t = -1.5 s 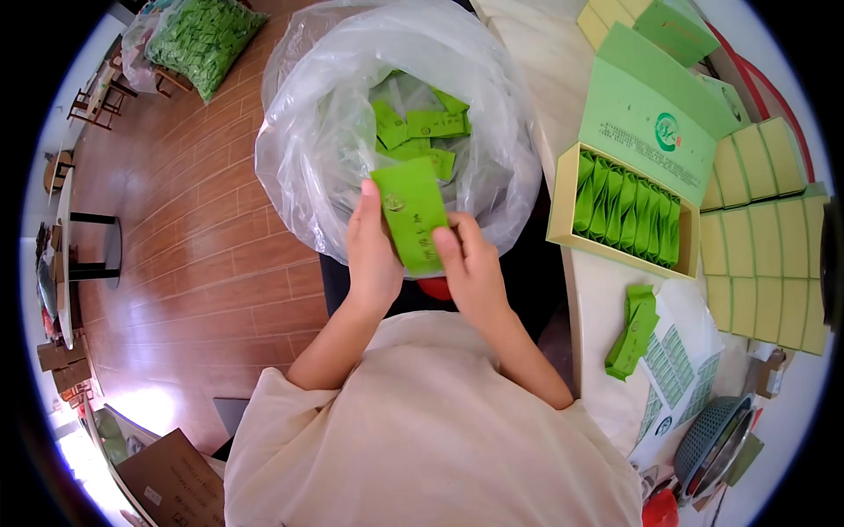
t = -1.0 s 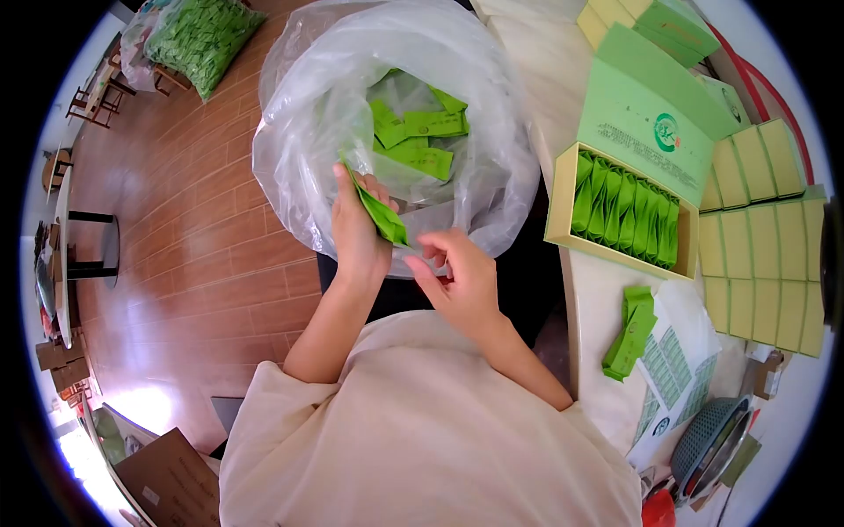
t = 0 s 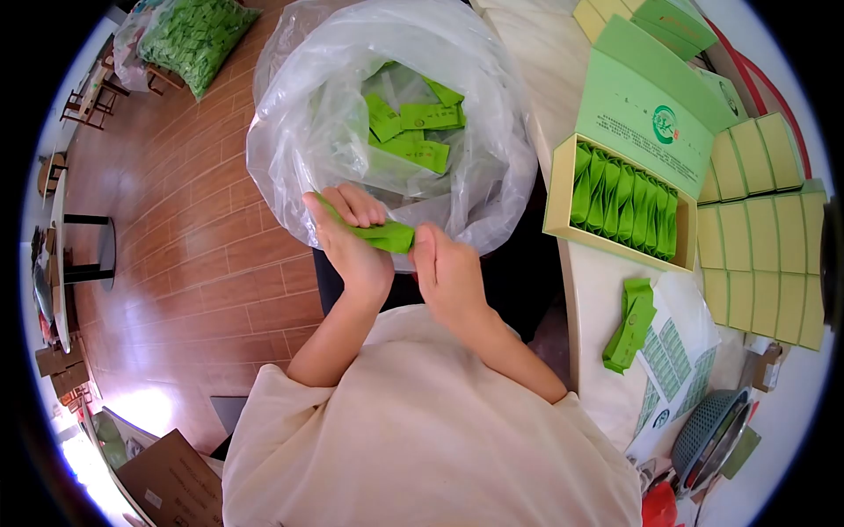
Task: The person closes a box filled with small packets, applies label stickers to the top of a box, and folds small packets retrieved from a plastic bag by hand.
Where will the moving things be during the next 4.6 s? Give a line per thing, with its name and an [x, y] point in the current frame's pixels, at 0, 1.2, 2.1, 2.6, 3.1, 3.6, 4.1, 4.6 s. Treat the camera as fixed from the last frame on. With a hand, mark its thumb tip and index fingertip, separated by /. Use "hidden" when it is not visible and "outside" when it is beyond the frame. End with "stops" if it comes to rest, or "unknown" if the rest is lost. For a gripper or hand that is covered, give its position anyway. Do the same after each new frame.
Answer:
small green tea packet: [373, 232] [458, 248] [450, 245] [390, 217] [361, 218] [352, 205] [418, 171] [607, 293]
small green tea packet: [443, 91] [443, 91] [443, 91] [443, 91] [426, 78] [405, 80] [454, 157] [673, 314]
left hand: [305, 198]/[349, 223] [469, 243]/[457, 164] [436, 204]/[457, 191] [400, 195]/[420, 200] [369, 201]/[369, 188] [362, 186]/[364, 179] [413, 150]/[427, 149] [614, 315]/[616, 267]
right hand: [410, 236]/[416, 250] [468, 261]/[476, 256] [460, 269]/[462, 256] [417, 264]/[405, 217] [432, 117]/[431, 90] [416, 98]/[430, 87] [486, 169]/[464, 201] [625, 312]/[570, 317]

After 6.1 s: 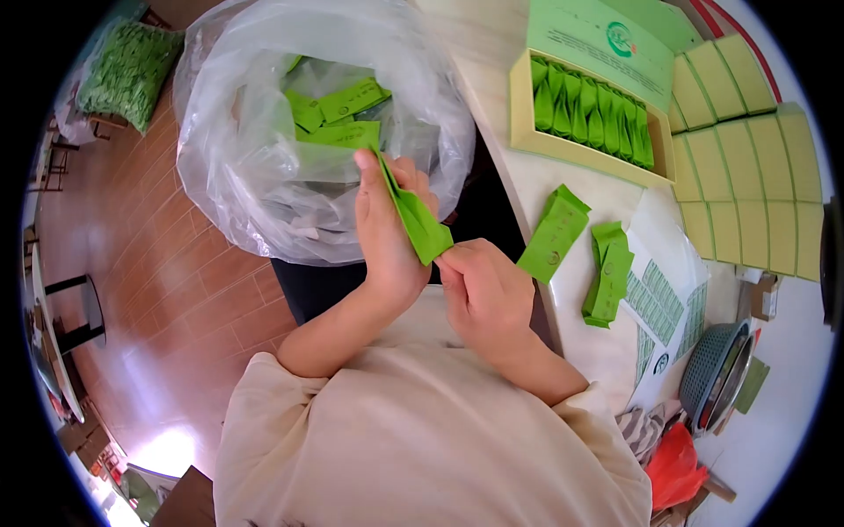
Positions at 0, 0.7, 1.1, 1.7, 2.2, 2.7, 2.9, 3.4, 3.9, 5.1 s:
small green tea packet: [415, 215] [330, 331] [330, 228] [360, 215] [268, 196] [299, 198] [381, 192] [454, 164] [484, 231] [552, 264]
left hand: [361, 152]/[399, 184] [244, 182]/[308, 181] [297, 179]/[325, 153] [371, 205]/[373, 184] [251, 160]/[291, 177] [269, 171]/[324, 174] [302, 162]/[340, 155] [420, 237]/[407, 172] [445, 238]/[424, 176] [542, 247]/[530, 190]
right hand: [443, 254]/[449, 253] [414, 245]/[416, 238] [387, 198]/[410, 200] [391, 164]/[400, 173] [351, 235]/[361, 222] [349, 225]/[369, 201] [419, 164]/[403, 180] [485, 158]/[454, 159] [496, 211]/[513, 189] [609, 315]/[642, 287]

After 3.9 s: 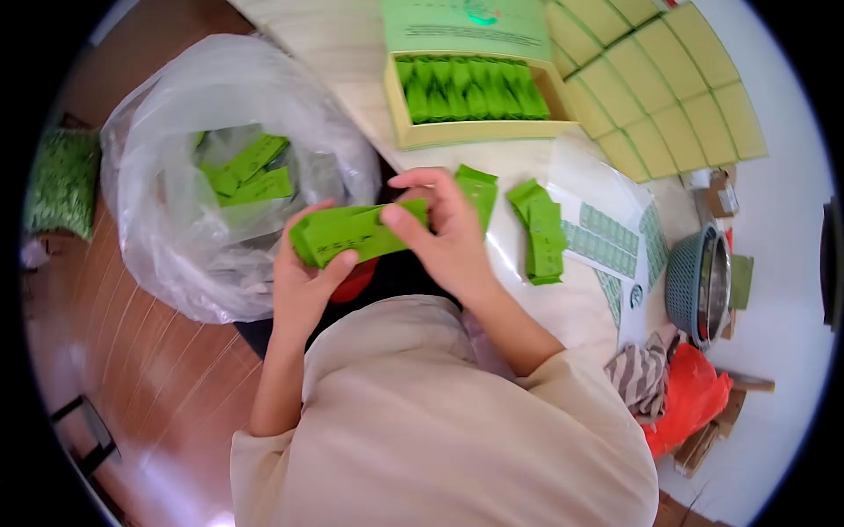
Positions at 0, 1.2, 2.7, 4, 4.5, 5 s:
small green tea packet: [359, 232] [415, 235] hidden hidden hidden hidden
small green tea packet: [543, 238] [560, 238] [549, 92] hidden hidden hidden
left hand: [354, 251]/[322, 203] [445, 228]/[422, 180] [541, 115]/[532, 69] [446, 93]/[465, 58] [422, 134]/[417, 111] [467, 107]/[478, 69]
right hand: [387, 211]/[398, 186] [550, 269]/[575, 231] [556, 81]/[551, 59] [519, 75]/[536, 40] [459, 133]/[456, 119] [498, 141]/[494, 100]

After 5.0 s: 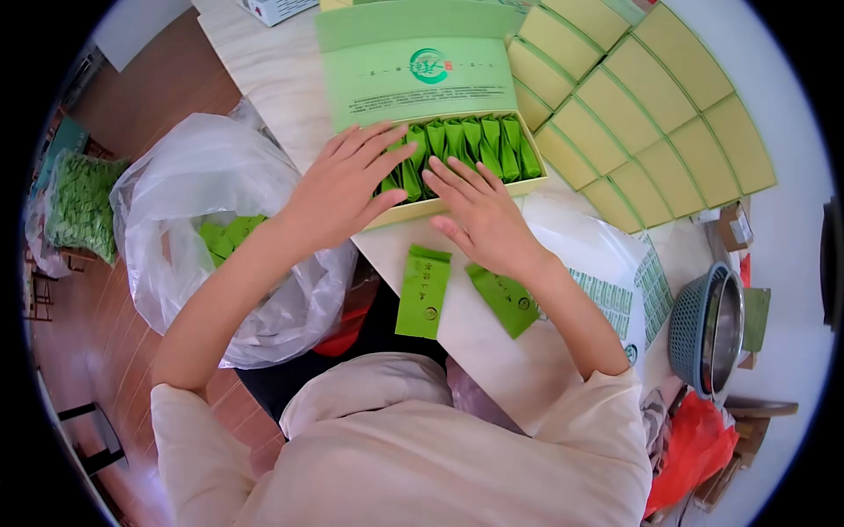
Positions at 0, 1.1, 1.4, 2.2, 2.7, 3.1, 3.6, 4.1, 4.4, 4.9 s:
translucent paper sheet with logo: [628, 359] [628, 359] [629, 359] [630, 357] [634, 355] [692, 345] [510, 132] [429, 152] [436, 157] [448, 158]
left hand: [397, 191]/[407, 147] [429, 180]/[454, 144] [429, 180]/[454, 144] unknown
right hand: [437, 221]/[432, 176] [621, 376]/[647, 368] [609, 371]/[638, 357] [613, 361]/[623, 360] [624, 359]/[625, 363] [705, 363]/[700, 367] [501, 187]/[483, 163] [461, 188]/[435, 169] [466, 193]/[444, 170] [458, 191]/[451, 168]

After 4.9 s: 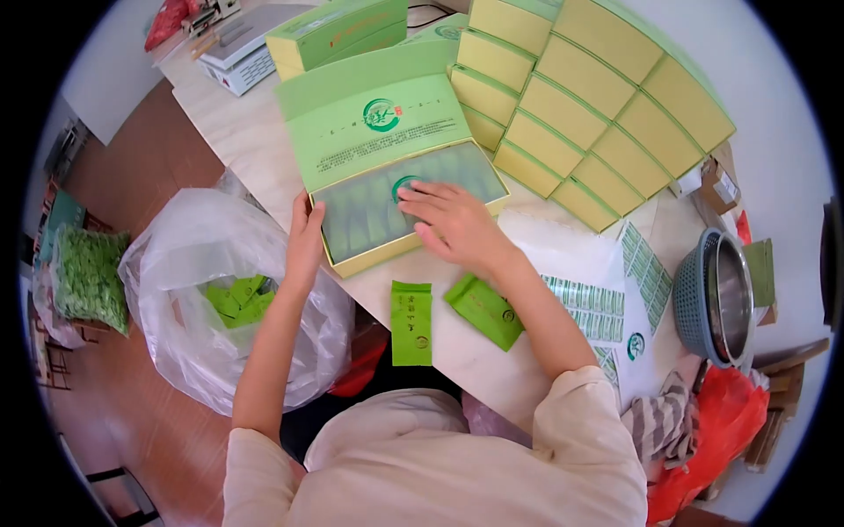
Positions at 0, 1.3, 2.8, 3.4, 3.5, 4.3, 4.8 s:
green and yellow tea box: [406, 200] [403, 194] [363, 201] [344, 197] [337, 181] [383, 194] [383, 194]
left hand: [321, 202]/[316, 186] [390, 224]/[390, 171] [285, 270]/[293, 254] [273, 271]/[284, 243] [243, 261]/[258, 220] [345, 267]/[331, 227] [513, 314]/[531, 275]
right hand: [422, 225]/[412, 205] [443, 219]/[442, 174] [360, 295]/[337, 247] [343, 288]/[325, 244] [335, 267]/[340, 203] [542, 281]/[553, 251] [548, 286]/[556, 268]

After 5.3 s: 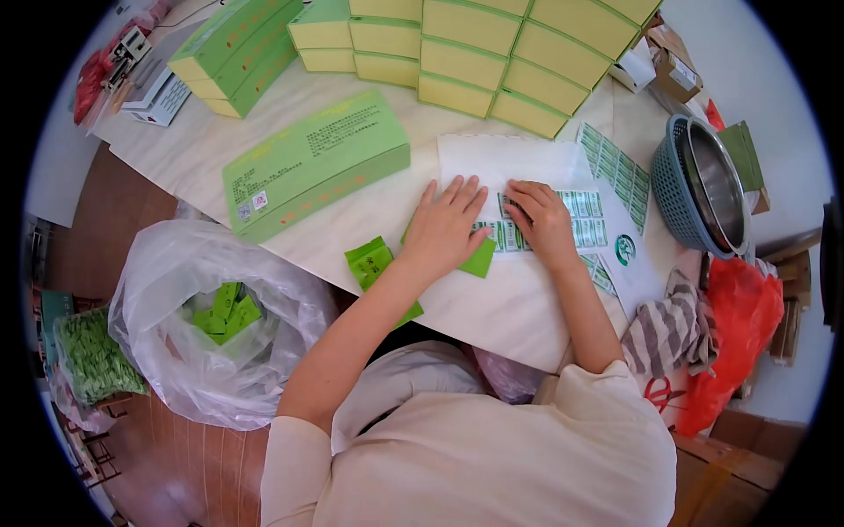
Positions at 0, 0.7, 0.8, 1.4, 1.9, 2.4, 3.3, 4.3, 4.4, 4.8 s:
green and yellow tea box: [316, 163] [316, 163] [316, 163] [316, 163] [316, 163] [316, 163] [316, 163] [307, 159] [295, 153] [198, 123]
small green and white label sticker: [506, 204] [357, 201] [308, 199] [256, 181] [253, 178] [260, 179] [270, 183] [259, 196] [241, 201] [152, 170]
left hand: [486, 229]/[482, 190] [392, 206]/[383, 202] [342, 203]/[341, 205] [252, 226]/[249, 209] [262, 228]/[258, 210] [279, 235]/[269, 202] [293, 237]/[267, 195] [224, 216]/[218, 203] [217, 231]/[213, 214] [192, 225]/[147, 238]
right hand: [512, 207]/[515, 196] [400, 192]/[385, 176] [352, 192]/[332, 173] [275, 178]/[275, 172] [274, 178]/[268, 167] [275, 180]/[264, 166] [303, 137]/[297, 124] [369, 126]/[371, 133] [351, 98]/[350, 102] [177, 145]/[195, 127]

